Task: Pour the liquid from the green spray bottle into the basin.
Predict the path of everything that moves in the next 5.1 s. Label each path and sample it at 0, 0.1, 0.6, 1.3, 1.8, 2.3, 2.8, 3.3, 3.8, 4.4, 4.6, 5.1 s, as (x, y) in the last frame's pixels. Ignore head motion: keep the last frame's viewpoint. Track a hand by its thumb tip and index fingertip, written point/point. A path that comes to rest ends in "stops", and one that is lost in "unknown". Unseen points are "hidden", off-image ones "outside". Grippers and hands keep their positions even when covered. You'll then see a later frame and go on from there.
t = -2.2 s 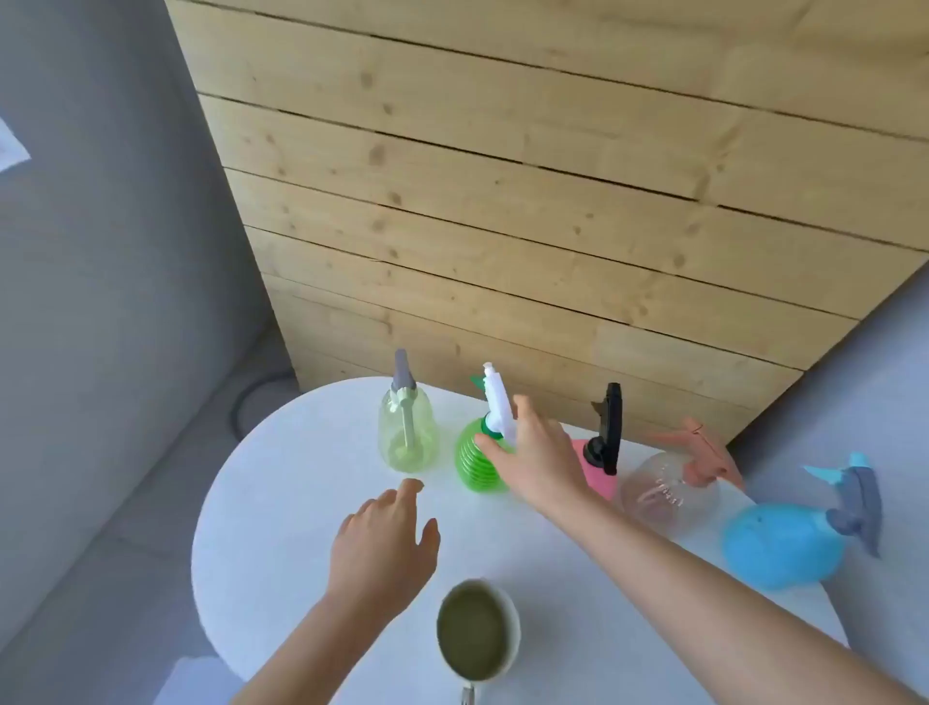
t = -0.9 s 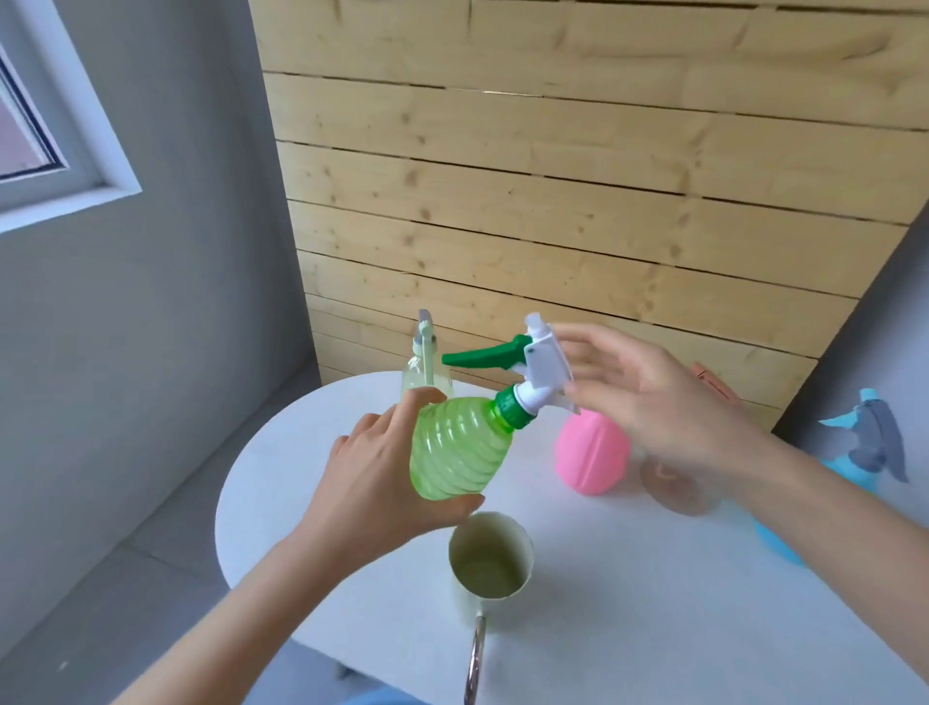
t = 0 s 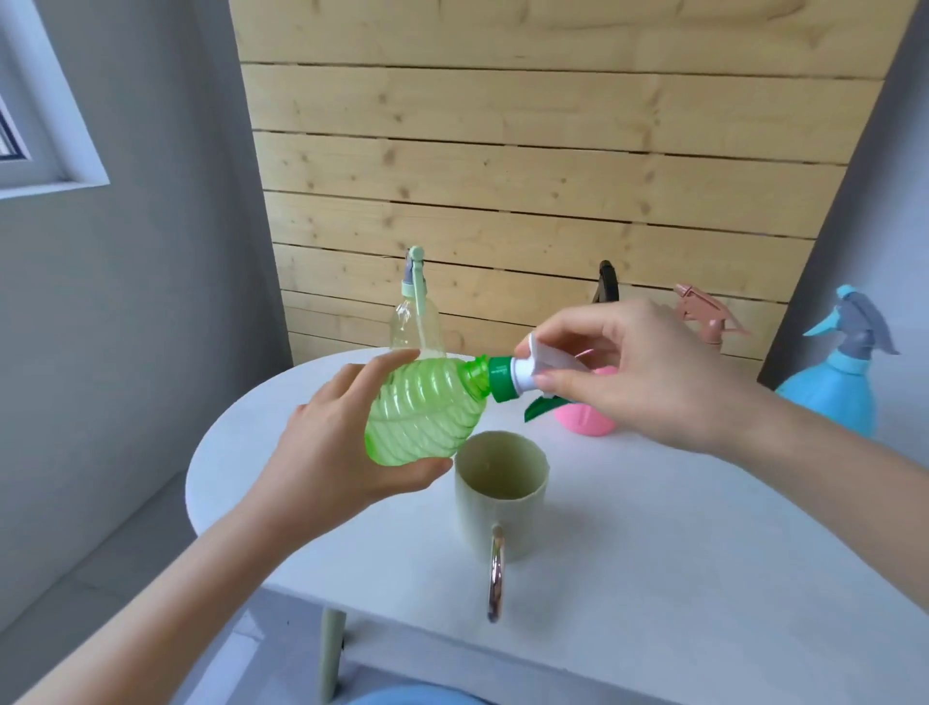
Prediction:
green ribbed spray bottle: (424, 410) (410, 425) (357, 545) outside outside outside outside outside stops
white and green spray head: (540, 376) (553, 378) (789, 504) (652, 574) (665, 547) (665, 547) (665, 547) hidden hidden hidden hidden hidden
left hand: (446, 467)/(419, 351) (429, 489)/(401, 363) (386, 639)/(332, 481) outside/(426, 676) outside outside outside outside outside outside stops
right hand: (526, 378)/(517, 370) (539, 384)/(525, 379) (818, 517)/(823, 494) (676, 589)/(697, 569) outside/(554, 674) outside outside outside outside stops

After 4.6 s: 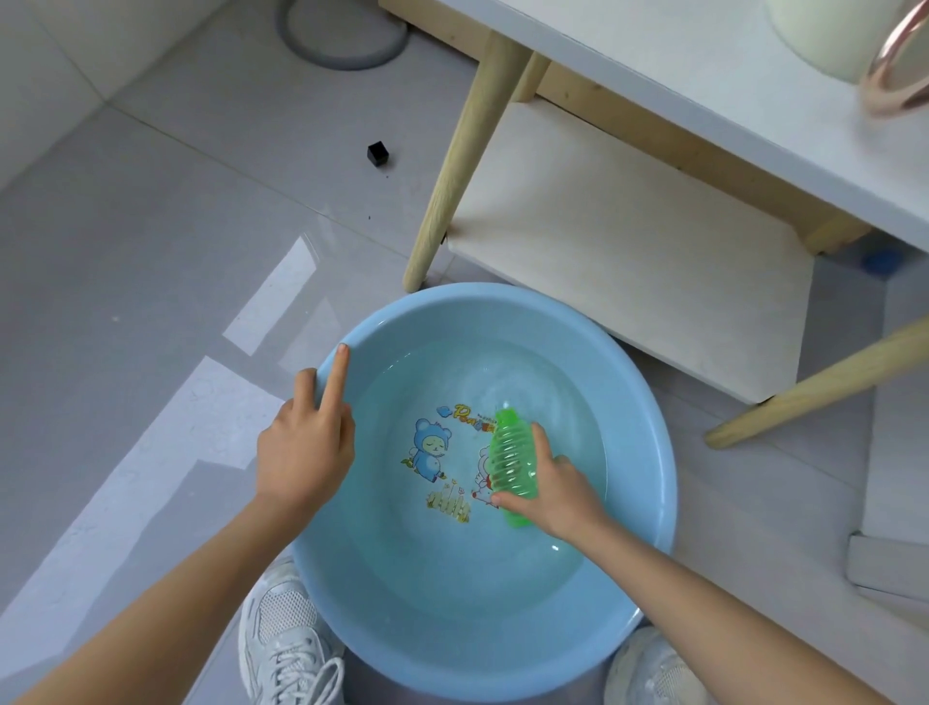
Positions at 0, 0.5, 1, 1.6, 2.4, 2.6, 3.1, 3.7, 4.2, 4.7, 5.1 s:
green ribbed spray bottle: (514, 464) (514, 465) (513, 465) (513, 465) (512, 465) (511, 465) (510, 464) (503, 432) (524, 424) (617, 413) (785, 441)
left hand: (338, 413)/(337, 355) (341, 415)/(337, 353) (342, 416)/(336, 355) (342, 417)/(337, 355) (342, 417)/(336, 354) (343, 417)/(337, 355) (343, 415)/(336, 354) (345, 415)/(337, 353) (350, 422)/(336, 351) (701, 471)/(661, 375) outside/(766, 298)
right hand: (487, 494)/(536, 418) (487, 493)/(536, 417) (486, 493)/(536, 417) (485, 494)/(535, 418) (485, 495)/(533, 418) (485, 495)/(534, 417) (484, 495)/(532, 418) (480, 464)/(526, 390) (493, 473)/(541, 376) (548, 512)/(648, 362) unknown

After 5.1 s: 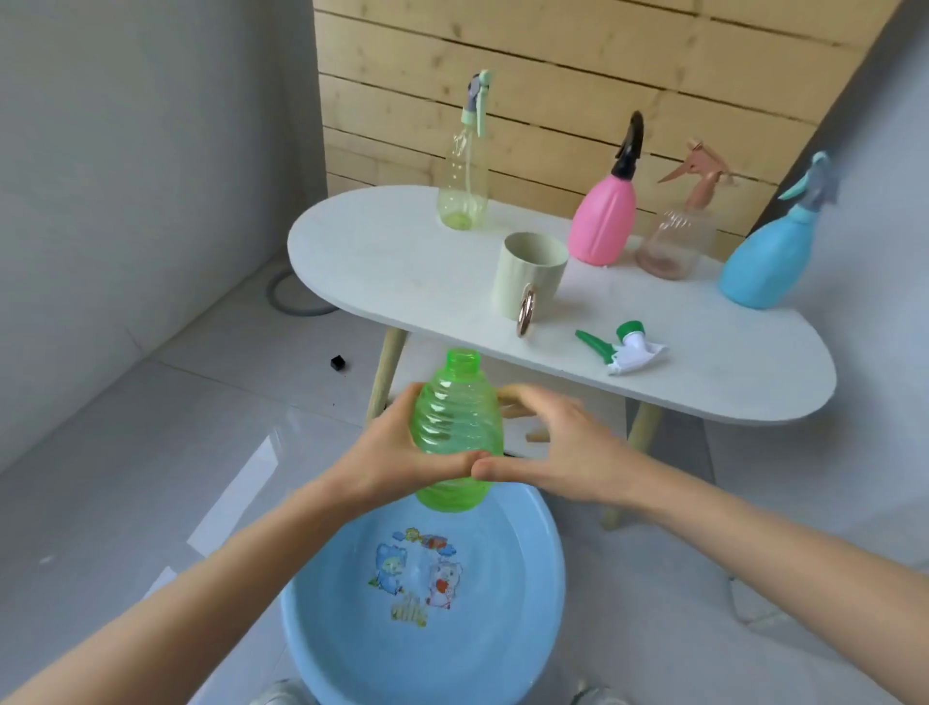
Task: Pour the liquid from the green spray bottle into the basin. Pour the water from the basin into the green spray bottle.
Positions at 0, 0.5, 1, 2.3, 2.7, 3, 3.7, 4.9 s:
green ribbed spray bottle: (457, 432) (418, 439) (370, 458) (366, 577) (370, 577) (370, 577) (387, 559) (392, 549)
cream mug with copper ring handle: (528, 276) (528, 276) (482, 334) (475, 532) (477, 529) (479, 530) (465, 500) (468, 500)
left hand: (495, 463)/(464, 400) (453, 473)/(422, 399) (403, 491)/(370, 423) (380, 601)/(360, 536) (381, 596)/(359, 539) (382, 597)/(360, 538) (409, 592)/(377, 527) (416, 587)/(382, 517)
right hand: (465, 471)/(480, 395) (507, 302)/(499, 324) (518, 341)/(546, 388) (469, 532)/(486, 560) (464, 547)/(482, 568) (470, 555)/(485, 569) (467, 506)/(473, 540) (471, 519)/(482, 536)

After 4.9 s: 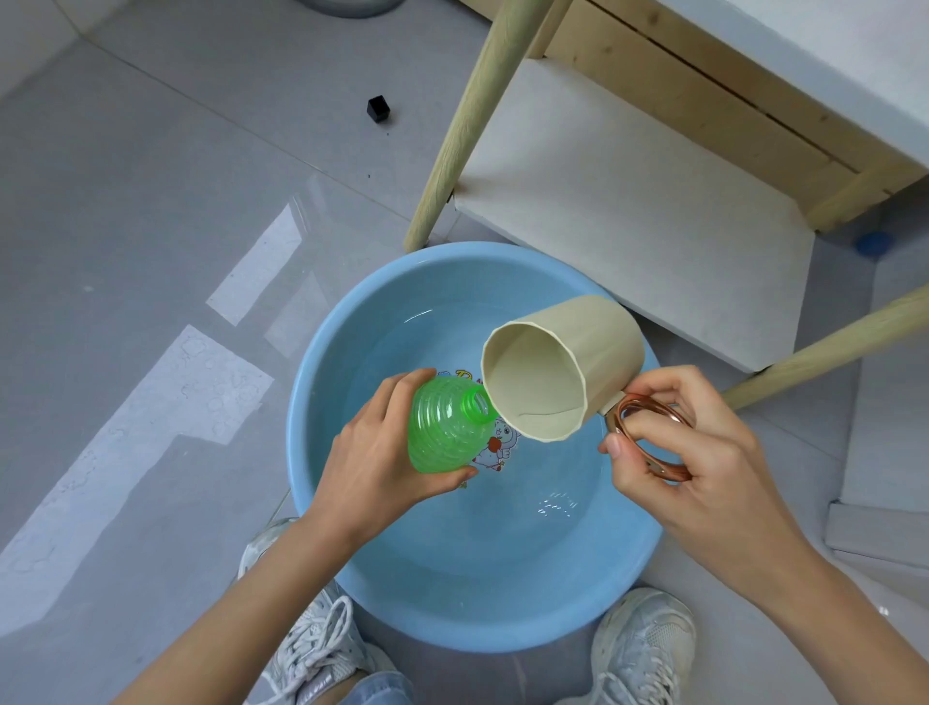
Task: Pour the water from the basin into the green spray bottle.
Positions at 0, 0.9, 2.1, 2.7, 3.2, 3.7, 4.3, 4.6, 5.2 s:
green ribbed spray bottle: (449, 423) (454, 420) (456, 424) (458, 424) (460, 424) (444, 429) (428, 435) (422, 436) (417, 435)
cream mug with copper ring handle: (560, 366) (567, 360) (567, 357) (570, 358) (567, 357) (569, 371) (563, 387) (555, 382) (535, 382)
left hand: (478, 481)/(438, 374) (488, 477)/(445, 370) (489, 480)/(447, 373) (489, 477)/(448, 373) (489, 477)/(448, 373) (468, 481)/(429, 381) (454, 485)/(415, 390) (446, 488)/(410, 395) (450, 488)/(404, 390)
right hand: (609, 432)/(610, 452) (616, 426)/(629, 441) (615, 430)/(630, 444) (616, 433)/(631, 450) (608, 439)/(625, 455) (589, 412)/(583, 423) (562, 429)/(572, 448) (552, 429)/(564, 445) (527, 435)/(549, 445)

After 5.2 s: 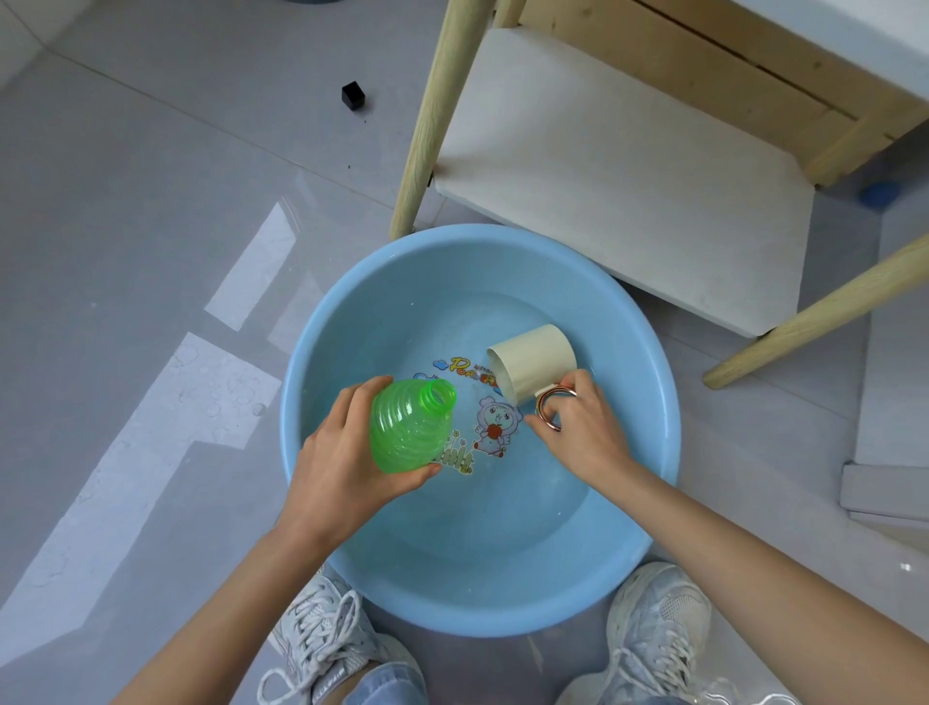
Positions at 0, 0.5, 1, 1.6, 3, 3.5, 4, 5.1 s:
green ribbed spray bottle: (411, 424) (407, 422) (414, 422) (436, 419) (444, 413) stops
cream mug with copper ring handle: (531, 363) (510, 404) (566, 408) (549, 350) (547, 345) (554, 337) (556, 329) (545, 345)
left hand: (447, 476)/(395, 381) (438, 472)/(392, 382) (450, 474)/(398, 381) (460, 470)/(418, 372) (478, 465)/(432, 359) (484, 464)/(435, 356) (480, 465)/(433, 359) (475, 467)/(434, 366)
right hand: (526, 418)/(550, 425) (534, 426)/(547, 447) (583, 441)/(594, 457) (658, 384)/(638, 428) (620, 397)/(616, 427) (612, 404)/(616, 428) (609, 409)/(610, 428) (584, 435)/(602, 454)

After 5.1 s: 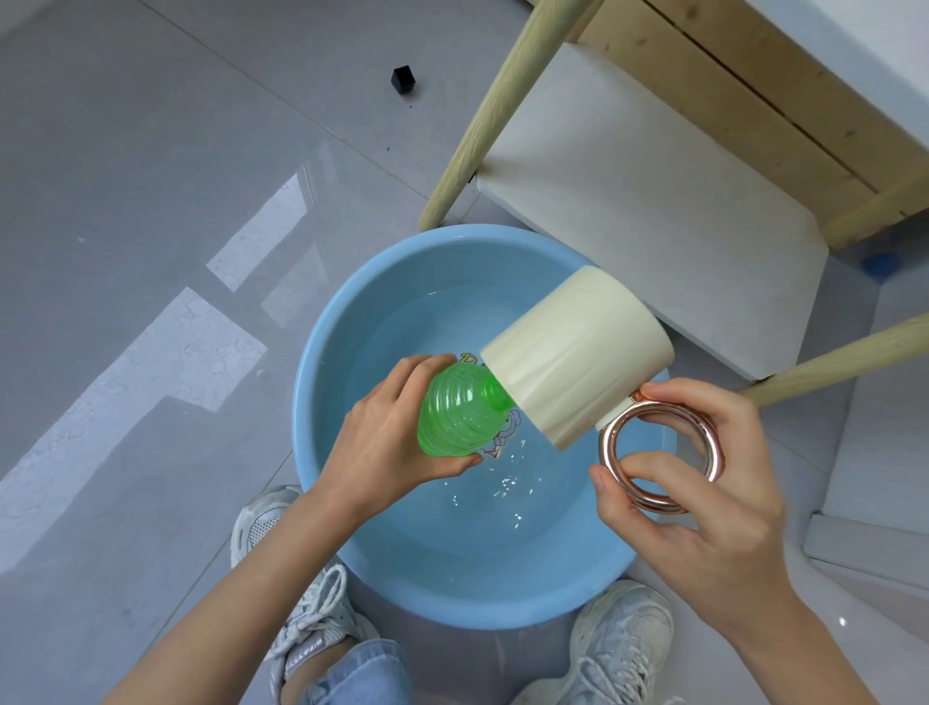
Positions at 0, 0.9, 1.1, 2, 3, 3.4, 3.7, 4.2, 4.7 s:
green ribbed spray bottle: (463, 408) (437, 416) (431, 417) (419, 415) (417, 414) (427, 410) (435, 412) (447, 413) (451, 414)
cream mug with copper ring handle: (578, 356) (557, 403) (571, 395) (549, 378) (525, 377) (568, 395) (578, 392) (565, 364) (569, 360)
left hand: (484, 463)/(457, 359) (464, 468)/(429, 376) (455, 468)/(422, 378) (443, 468)/(411, 377) (443, 468)/(411, 375) (454, 464)/(421, 371) (461, 466)/(429, 373) (469, 469)/(441, 372) (473, 468)/(446, 370)
right hand: (605, 447)/(616, 468) (586, 403)/(582, 449) (558, 405)/(567, 428) (527, 401)/(545, 415) (536, 410)/(541, 423) (584, 436)/(593, 456) (598, 440)/(606, 464) (627, 423)/(601, 443) (617, 419)/(610, 448)

